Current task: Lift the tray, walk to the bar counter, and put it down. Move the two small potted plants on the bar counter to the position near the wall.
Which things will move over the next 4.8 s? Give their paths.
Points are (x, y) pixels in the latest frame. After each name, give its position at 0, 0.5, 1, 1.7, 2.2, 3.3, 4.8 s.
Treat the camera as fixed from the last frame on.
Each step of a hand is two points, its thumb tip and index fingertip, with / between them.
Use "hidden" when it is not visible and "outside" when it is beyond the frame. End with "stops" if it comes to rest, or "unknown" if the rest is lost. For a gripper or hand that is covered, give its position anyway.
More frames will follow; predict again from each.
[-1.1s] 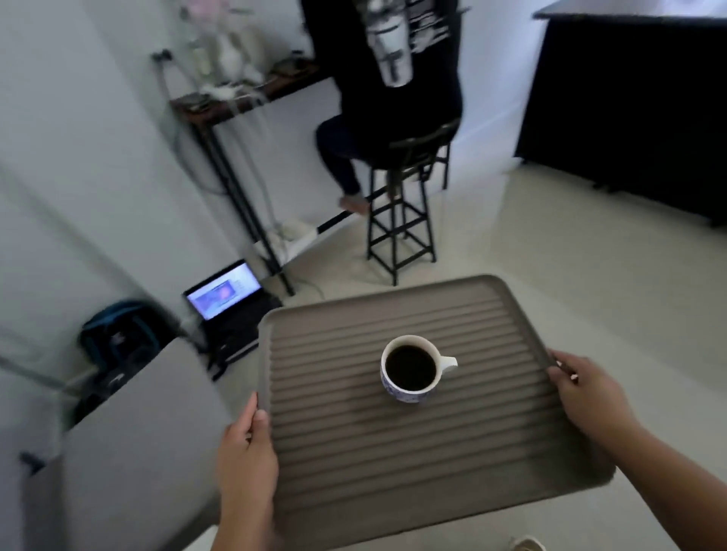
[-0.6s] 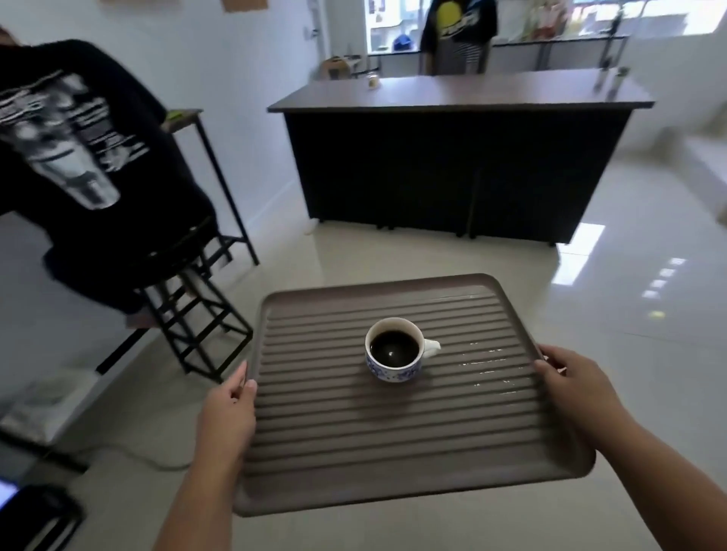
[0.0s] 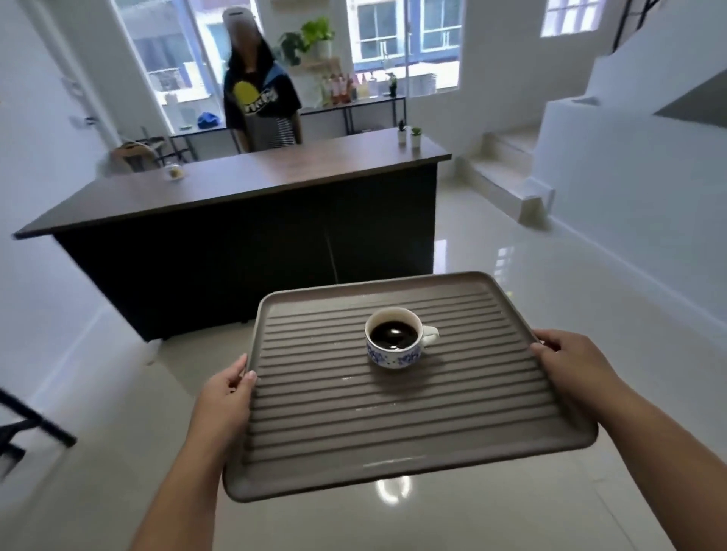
gray ribbed tray: (400, 377) (420, 271) (404, 226) (378, 198) (376, 191) (372, 187) (365, 171)
blue and white coffee cup: (394, 337) (416, 233) (402, 191) (377, 168) (372, 164) (368, 160) (363, 147)
left hand: (252, 375)/(248, 353) (326, 241)/(323, 233) (340, 194)/(335, 191) (331, 166)/(323, 162) (332, 162)/(326, 158) (330, 162)/(322, 159) (344, 158)/(342, 159)
right hand: (532, 347)/(516, 338) (509, 226)/(499, 226) (470, 170)/(463, 172) (426, 152)/(426, 152) (416, 146)/(416, 146) (408, 145)/(405, 145) (389, 148)/(391, 154)

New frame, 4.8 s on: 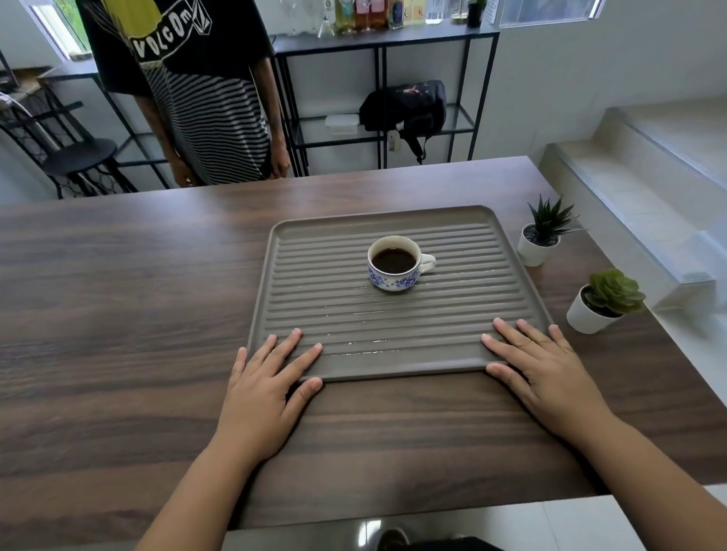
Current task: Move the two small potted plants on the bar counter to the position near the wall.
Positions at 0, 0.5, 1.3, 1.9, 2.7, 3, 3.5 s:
gray ribbed tray: (393, 290) (390, 289) (357, 305) stops
spiky dark succulent in white pot: (542, 235) (542, 235) (550, 225) (507, 143) (490, 148) (491, 149) (520, 139)
light green rosette succulent in white pot: (602, 302) (602, 302) (623, 283) (564, 142) (536, 148) (535, 150) (561, 140)
left hand: (315, 377)/(318, 346) (355, 351)/(353, 319) (565, 244)/(519, 184) (522, 160)/(474, 123) (506, 161)/(463, 136) (507, 168)/(460, 142) (522, 240)/(501, 203)
right hand: (495, 359)/(487, 339) (571, 341)/(556, 331) (583, 295)/(627, 270) (543, 158)/(562, 138) (517, 163)/(551, 139) (517, 171)/(554, 141) (564, 209)/(581, 181)

